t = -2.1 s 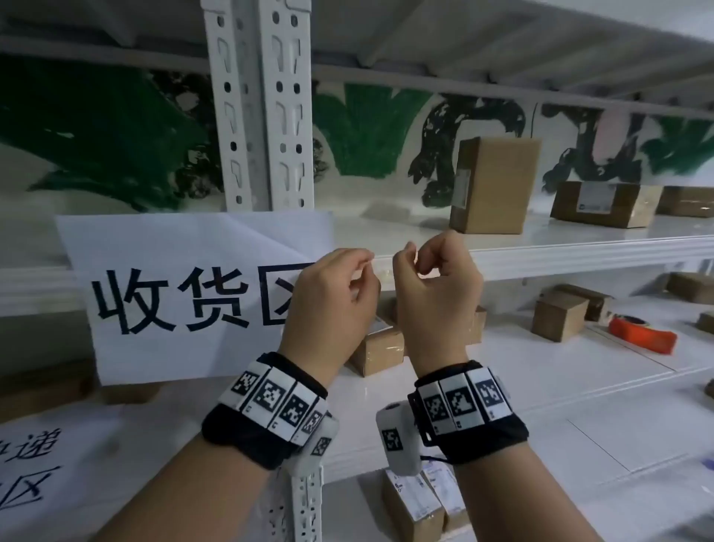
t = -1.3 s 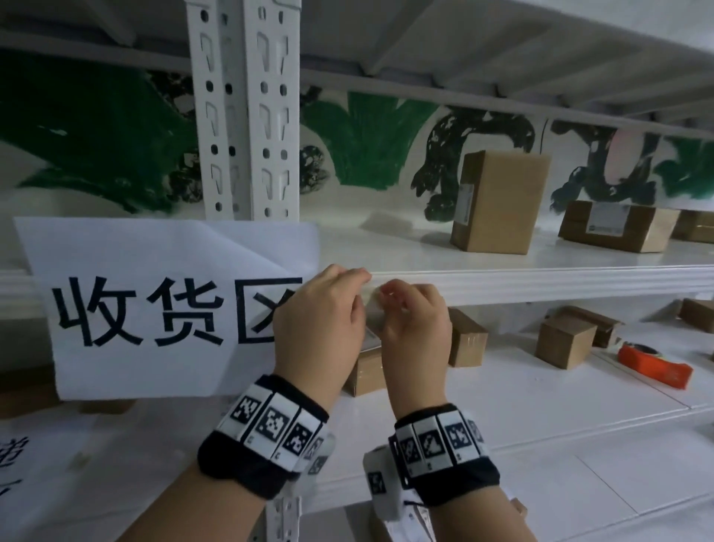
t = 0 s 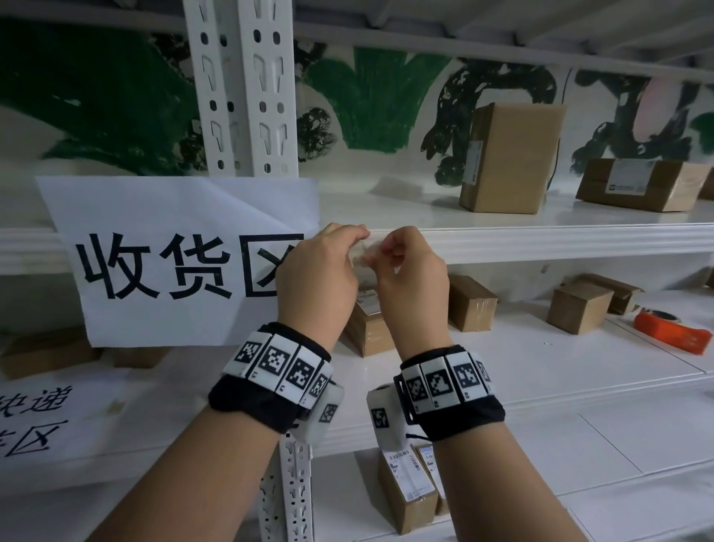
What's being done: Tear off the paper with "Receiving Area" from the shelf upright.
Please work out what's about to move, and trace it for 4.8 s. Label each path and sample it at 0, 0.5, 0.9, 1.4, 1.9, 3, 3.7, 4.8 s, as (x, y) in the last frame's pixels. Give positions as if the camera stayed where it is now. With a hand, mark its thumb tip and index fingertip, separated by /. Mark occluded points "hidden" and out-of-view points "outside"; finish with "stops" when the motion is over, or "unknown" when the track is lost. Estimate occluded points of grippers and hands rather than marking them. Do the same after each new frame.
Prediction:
white paper sign reading 收货区 (Receiving Area): (187, 264) (187, 264) (187, 264) (187, 264) (198, 263) (185, 282) (82, 307) (54, 353)
left hand: (338, 252)/(363, 229) (333, 254)/(366, 228) (297, 264)/(318, 248) (283, 280)/(305, 259) (290, 296)/(311, 252) (283, 308)/(277, 299) (38, 370)/(31, 339) outside
right hand: (375, 252)/(381, 247) (362, 261)/(362, 258) (348, 260)/(355, 269) (350, 265)/(367, 277) (330, 247)/(331, 249) (284, 314)/(272, 294) (30, 374)/(28, 344) (24, 277)/(65, 239)

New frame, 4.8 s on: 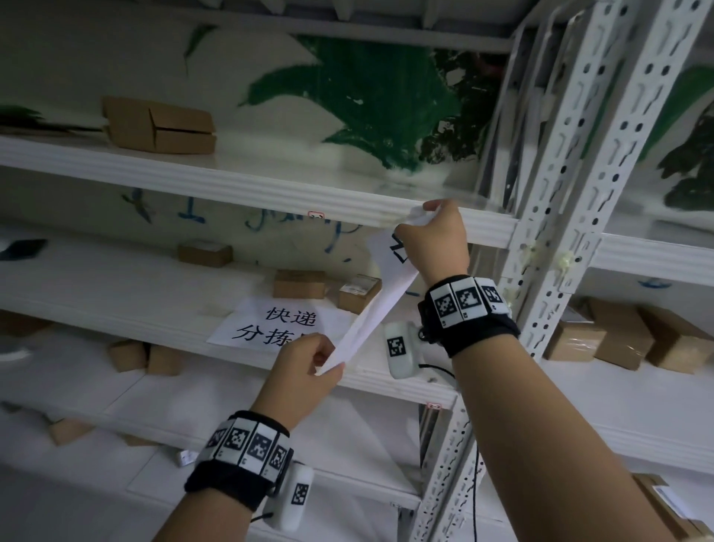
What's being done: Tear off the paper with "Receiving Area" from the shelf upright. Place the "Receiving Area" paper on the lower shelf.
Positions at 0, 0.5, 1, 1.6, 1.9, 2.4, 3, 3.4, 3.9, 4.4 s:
white paper sign reading 收货区 (Receiving Area): (385, 285) (367, 301) (356, 306) (332, 324) (313, 369) (284, 345) (292, 351) (313, 354) (437, 373) (611, 406)
left hand: (341, 368)/(336, 370) (338, 371)/(332, 368) (323, 357)/(318, 352) (300, 391)/(305, 360) (283, 341)/(280, 333) (242, 347)/(237, 351) (259, 404)/(240, 361) (285, 409)/(263, 373) (363, 409)/(345, 402) (513, 440)/(518, 431)
right hand: (406, 230)/(423, 208) (406, 238)/(407, 217) (404, 232)/(401, 221) (313, 266)/(322, 241) (301, 294)/(316, 252) (334, 383)/(334, 371) (371, 397)/(386, 407) (390, 410)/(400, 404) (536, 405)/(532, 404) (704, 426)/outside

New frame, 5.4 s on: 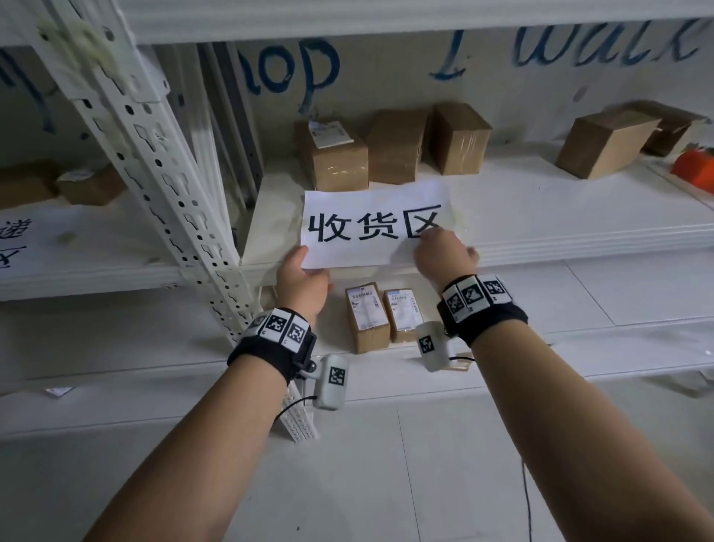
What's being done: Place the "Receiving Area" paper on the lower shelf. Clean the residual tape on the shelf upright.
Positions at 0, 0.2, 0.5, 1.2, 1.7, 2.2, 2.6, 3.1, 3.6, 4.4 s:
yellowish scrap of clear tape: (95, 39) (95, 39) (95, 39) (83, 40) (87, 35) (78, 36) (168, 138) (246, 215) (254, 241) (238, 249)
left hand: (322, 274)/(315, 245) (313, 275)/(304, 244) (301, 264)/(300, 239) (77, 84)/(58, 66) (70, 41)/(59, 10) (53, 32)/(64, 26) outside/(75, 52) (46, 56)/(115, 101) (84, 89)/(120, 146) (56, 84)/(124, 122)
right hand: (429, 252)/(418, 236) (419, 249)/(415, 239) (415, 240)/(422, 227) (97, 53)/(99, 38) (101, 54)/(103, 45) (96, 63)/(103, 56) (190, 155)/(196, 147) (257, 215)/(263, 221) (283, 249)/(277, 247) (268, 248)/(267, 230)

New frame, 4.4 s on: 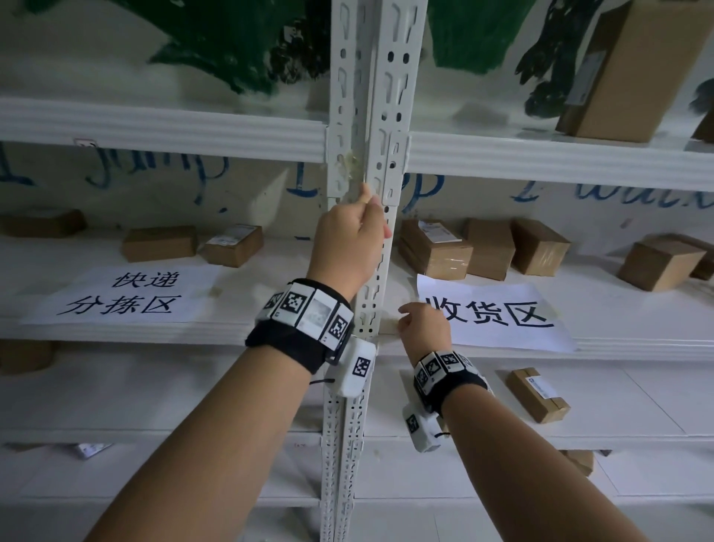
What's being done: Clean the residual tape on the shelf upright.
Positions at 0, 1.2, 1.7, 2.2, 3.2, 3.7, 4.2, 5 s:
yellowish scrap of clear tape: (350, 164) (344, 166) (345, 177) (345, 180) (406, 240) (418, 311) (413, 327) hidden
left hand: (369, 196)/(383, 221) (319, 182)/(332, 188) (316, 208)/(325, 187) (320, 217)/(329, 195) (335, 239)/(345, 236) (372, 284)/(383, 283) (374, 294)/(383, 296) (330, 237)/(324, 216)
right hand: (408, 324)/(403, 308) (356, 172)/(357, 148) (352, 175)/(353, 176) (358, 185)/(356, 189) (409, 249)/(414, 245) (421, 313)/(416, 317) (419, 327)/(418, 322) (386, 255)/(383, 253)

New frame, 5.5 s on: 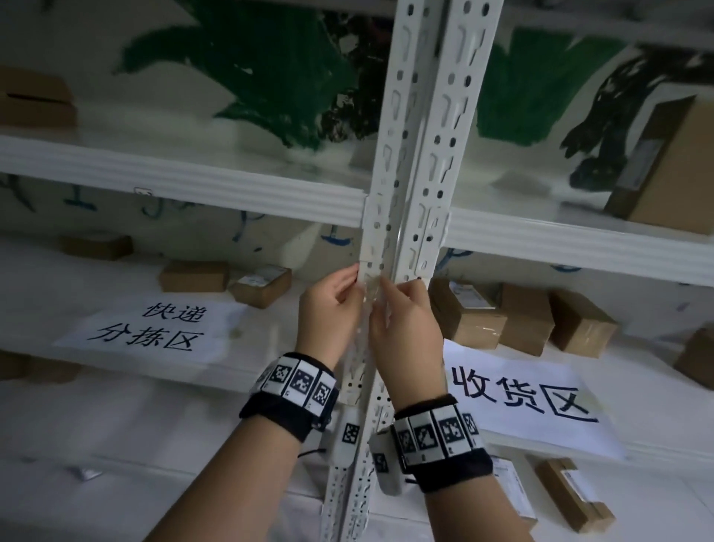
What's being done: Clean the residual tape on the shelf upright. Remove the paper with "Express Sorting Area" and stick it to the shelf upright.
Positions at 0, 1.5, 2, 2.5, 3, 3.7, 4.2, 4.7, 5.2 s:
white paper sign reading 快递分拣区 (Express Sorting Area): (160, 325) (160, 325) (160, 325) (160, 325) (160, 325) (160, 325) (160, 325) (160, 325) (177, 327)
yellowish scrap of clear tape: (371, 288) (362, 308) (413, 367) hidden hidden hidden hidden hidden hidden
left hand: (361, 282)/(358, 262) (346, 306)/(360, 295) (401, 362)/(416, 359) (399, 388)/(410, 386) (390, 396)/(400, 393) (317, 380)/(325, 371) (161, 357)/(174, 341) (125, 326)/(141, 316) (141, 320)/(154, 316)
right hand: (378, 304)/(379, 278) (375, 317)/(377, 317) (425, 372)/(437, 365) (442, 423)/(440, 418) (422, 421)/(422, 408) (343, 381)/(335, 386) (190, 366)/(185, 370) (157, 316)/(158, 348) (218, 327)/(239, 328)

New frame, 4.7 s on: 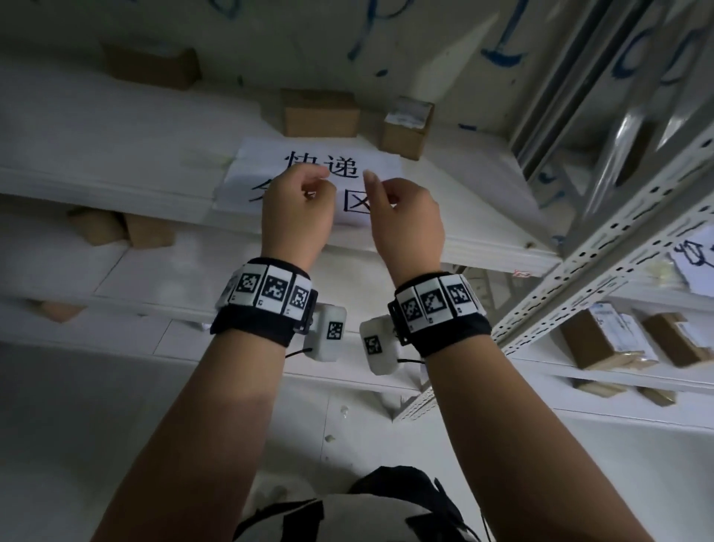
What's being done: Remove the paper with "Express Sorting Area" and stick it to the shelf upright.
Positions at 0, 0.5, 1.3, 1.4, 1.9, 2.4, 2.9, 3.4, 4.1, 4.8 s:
white paper sign reading 快递分拣区 (Express Sorting Area): (312, 182) (314, 184) (323, 182) (320, 169) (317, 159) (418, 142) (526, 159) (703, 135) outside outside
left hand: (325, 183)/(333, 169) (318, 175)/(322, 170) (314, 174)/(320, 173) (312, 176)/(318, 173) (300, 185)/(302, 177) (307, 142)/(259, 143) (398, 148)/(341, 130) outside outside outside
right hand: (374, 169)/(376, 213) (400, 185)/(413, 185) (420, 169)/(412, 178) (399, 159)/(405, 190) (383, 157)/(397, 170) (539, 151)/(553, 160) outside outside outside outside

